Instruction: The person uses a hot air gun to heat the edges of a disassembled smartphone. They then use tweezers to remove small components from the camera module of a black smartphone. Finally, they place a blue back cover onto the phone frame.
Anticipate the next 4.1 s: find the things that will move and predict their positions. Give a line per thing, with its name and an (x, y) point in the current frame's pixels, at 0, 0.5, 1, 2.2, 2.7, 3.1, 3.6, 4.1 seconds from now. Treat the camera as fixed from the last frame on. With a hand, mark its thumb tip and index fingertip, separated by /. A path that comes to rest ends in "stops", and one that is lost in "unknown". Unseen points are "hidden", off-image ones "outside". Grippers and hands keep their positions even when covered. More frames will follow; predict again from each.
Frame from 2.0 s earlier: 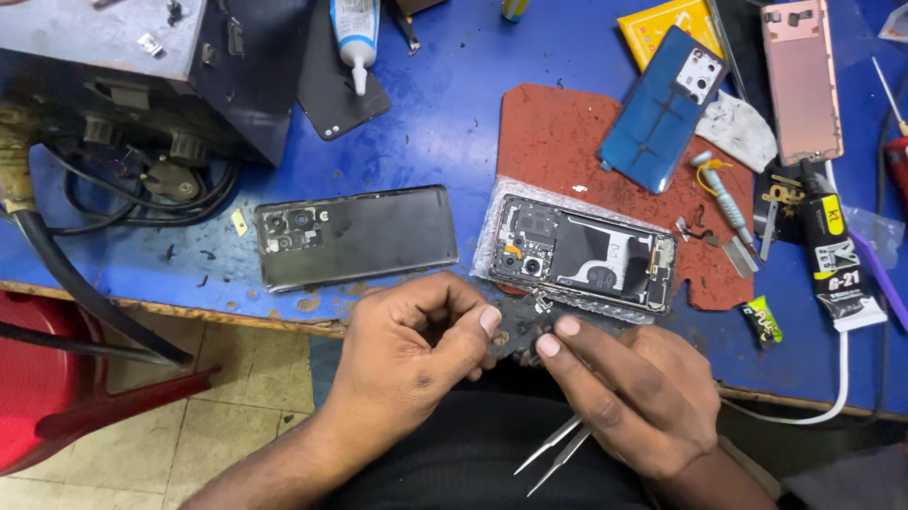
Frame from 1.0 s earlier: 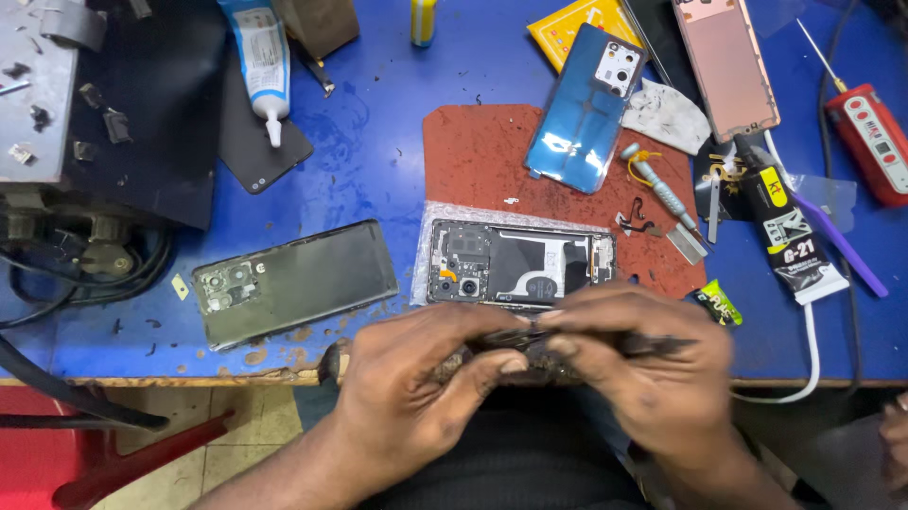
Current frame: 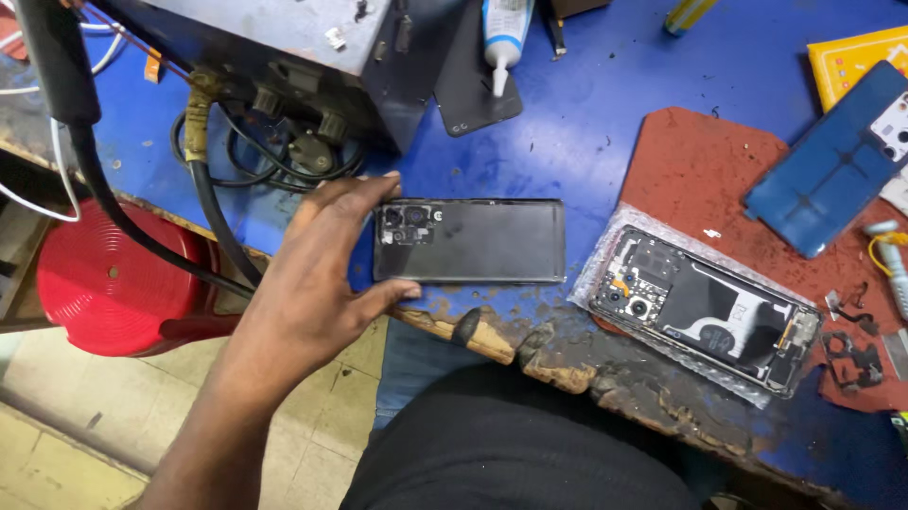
black phone back cover: (470, 242) (427, 278) (547, 375) (514, 362) (558, 368) (558, 365) (557, 376) (559, 383)
thin metal pry blade: outside outside outside hidden (776, 392) (651, 346) (640, 350) (637, 359)
left hand: (414, 294)/(386, 178) (395, 317)/(362, 180) (555, 291)/(619, 275) (565, 338)/(585, 280) (592, 352)/(613, 288) (593, 352)/(605, 281) (585, 365)/(602, 289) (589, 378)/(609, 315)

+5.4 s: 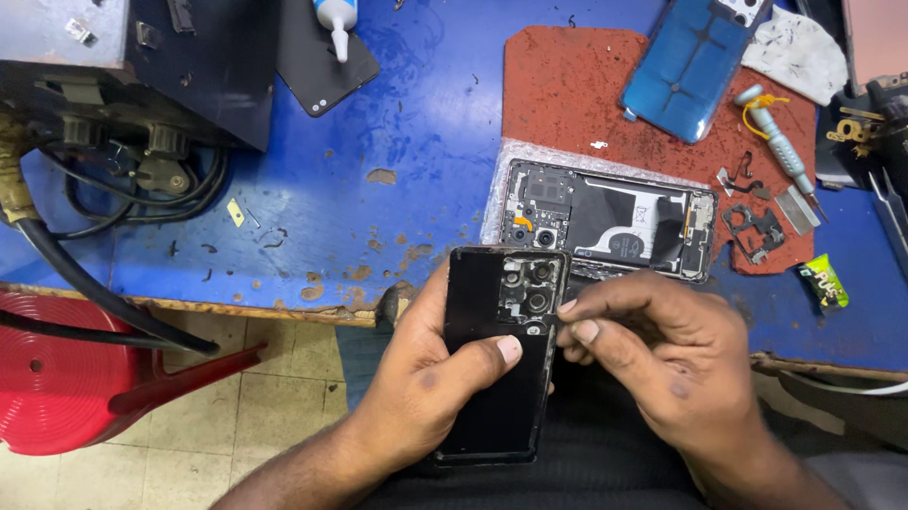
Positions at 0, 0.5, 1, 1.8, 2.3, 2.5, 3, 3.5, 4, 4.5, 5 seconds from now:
black phone back cover: (501, 354) (501, 355) (498, 347) (482, 337) (467, 342) (472, 344) (357, 242) (341, 214) stops
thin metal pry blade: (556, 319) (546, 331) (550, 341) (545, 332) (510, 299) (517, 294) (590, 320) (672, 349) (769, 307) (832, 280) (880, 260)
small round camera lens ring: hidden hidden hidden hidden hidden hidden (614, 249) (605, 343) (670, 308) (722, 281) (768, 257)
left hand: (509, 347)/(520, 274) (509, 348)/(517, 275) (516, 349)/(523, 295) (508, 316)/(495, 246) (469, 317)/(459, 243) (472, 311)/(464, 244) (378, 201)/(341, 88) (576, 359)/(575, 323) (550, 302)/(552, 285) (557, 333)/(604, 317) (748, 261)/(749, 228)
right hand: (590, 326)/(577, 310) (579, 345)/(571, 329) (573, 353)/(572, 334) (532, 339)/(529, 313) (497, 334)/(504, 301) (501, 315)/(528, 296) (648, 242)/(635, 217) (603, 335)/(636, 339) outside (854, 286)/(843, 270) (732, 289)/(761, 242)

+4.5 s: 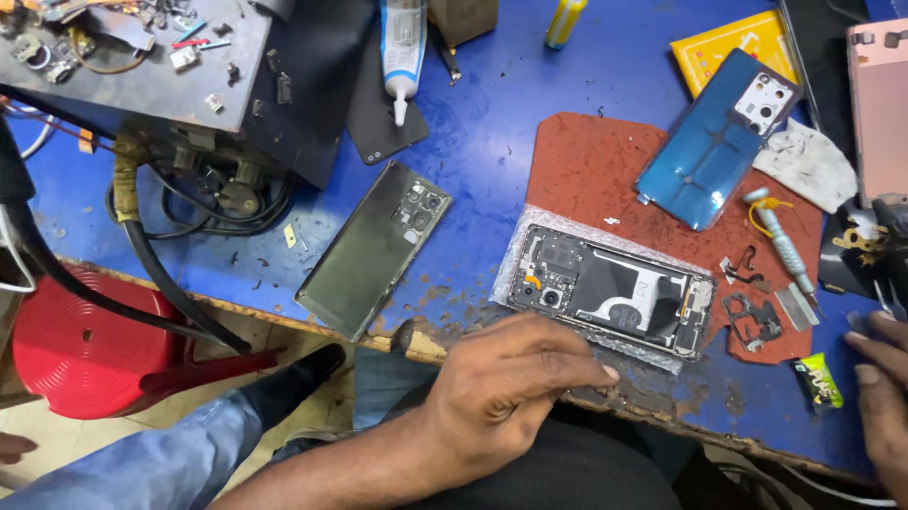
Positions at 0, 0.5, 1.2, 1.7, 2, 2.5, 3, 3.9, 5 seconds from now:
blue phone back cover: (718, 139) (718, 139) (738, 152) (682, 92) (556, 149) (570, 220) (566, 218) (557, 201) (525, 213)
thin metal pry blade: (822, 356) (879, 340) stops
small round camera lens ring: (703, 351) (750, 333) (853, 296) (823, 272) (709, 228) (690, 225) (690, 225) (690, 225) (669, 244)
left hand: (558, 379)/(598, 370) (733, 334)/(735, 305) (730, 144)/(726, 47) (670, 95)/(669, 53) (570, 148)/(548, 87) (582, 231)/(581, 174) (573, 223)/(573, 165) (565, 203)/(567, 144) (533, 220)/(532, 156)
right hand: (872, 364)/(862, 346) (724, 357)/(751, 316) (856, 307)/(865, 281) (828, 283)/(829, 258) (725, 236)/(717, 215) (745, 200)/(752, 184) (729, 243)/(734, 223) (641, 309)/(659, 288) (677, 249)/(687, 238)

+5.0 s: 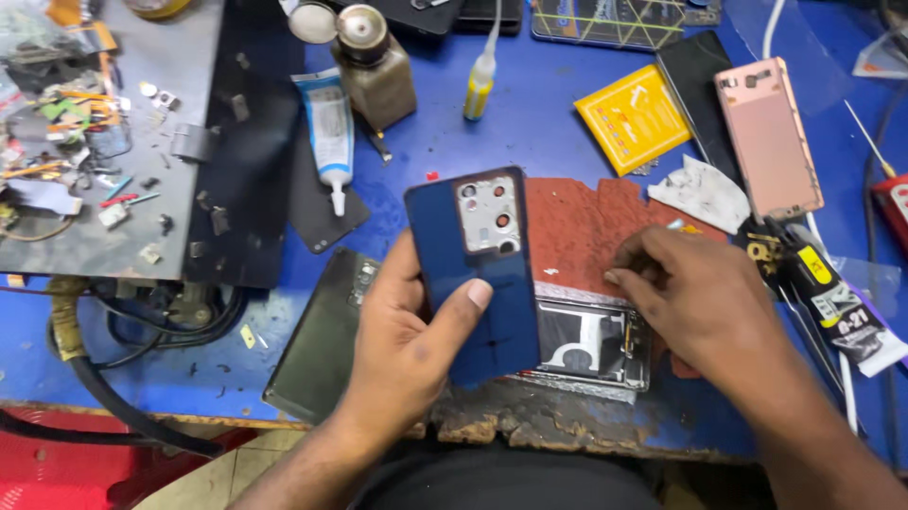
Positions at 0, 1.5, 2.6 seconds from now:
blue phone back cover: (474, 275) (540, 318) (610, 225)
small round camera lens ring: (611, 276) (583, 322) (789, 299)
left hand: (481, 284)/(472, 222) (558, 335)/(556, 327) (634, 199)/(625, 187)
right hand: (619, 280)/(627, 268) (593, 331)/(608, 318) (792, 303)/(821, 296)

